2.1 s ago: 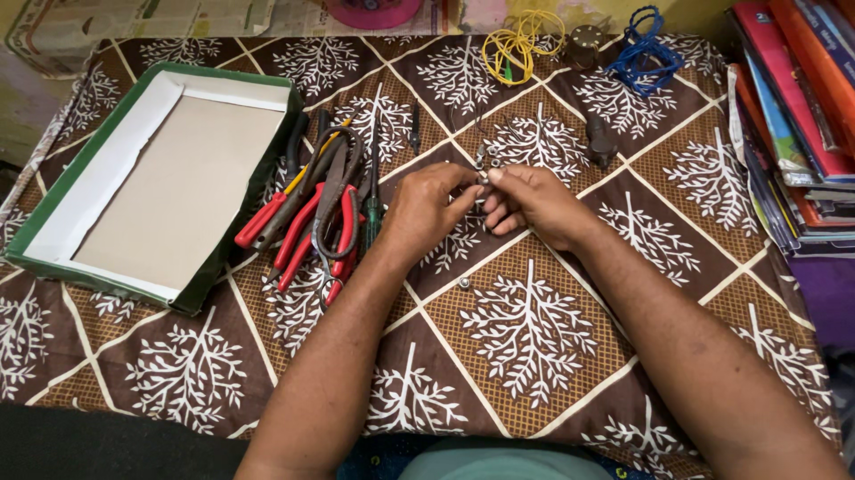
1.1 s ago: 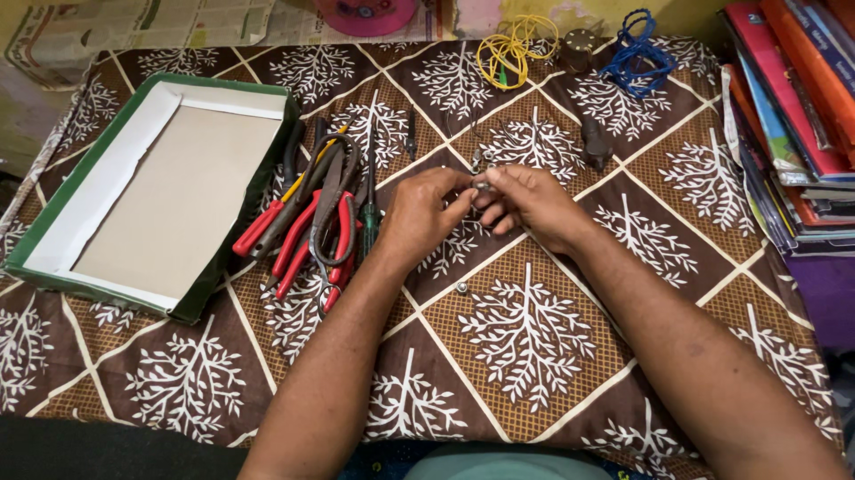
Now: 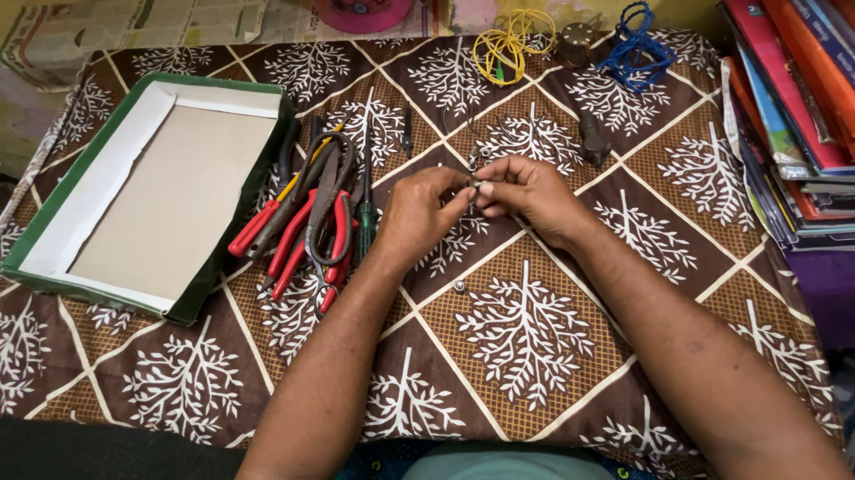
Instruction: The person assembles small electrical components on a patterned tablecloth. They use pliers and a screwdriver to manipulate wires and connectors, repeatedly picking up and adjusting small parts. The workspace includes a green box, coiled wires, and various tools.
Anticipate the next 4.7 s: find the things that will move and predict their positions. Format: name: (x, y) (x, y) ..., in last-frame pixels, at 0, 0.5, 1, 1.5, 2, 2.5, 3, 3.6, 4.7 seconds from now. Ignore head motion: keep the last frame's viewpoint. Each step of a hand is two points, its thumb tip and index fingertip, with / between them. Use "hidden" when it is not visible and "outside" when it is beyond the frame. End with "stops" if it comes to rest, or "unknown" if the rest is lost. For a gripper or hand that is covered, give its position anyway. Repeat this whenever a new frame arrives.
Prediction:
left hand: (469, 192)/(465, 183) (469, 192)/(464, 182) (467, 192)/(464, 179) (470, 176)/(462, 170) (484, 187)/(480, 172) (463, 194)/(464, 185) (463, 195)/(466, 182) (460, 202)/(459, 197) (440, 226)/(443, 216)
right hand: (486, 183)/(478, 178) (485, 183)/(476, 178) (487, 181)/(478, 179) (496, 172)/(487, 165) (496, 172)/(495, 164) (486, 180)/(486, 171) (477, 176)/(481, 166) (490, 177)/(491, 169) (464, 305)/(457, 274)

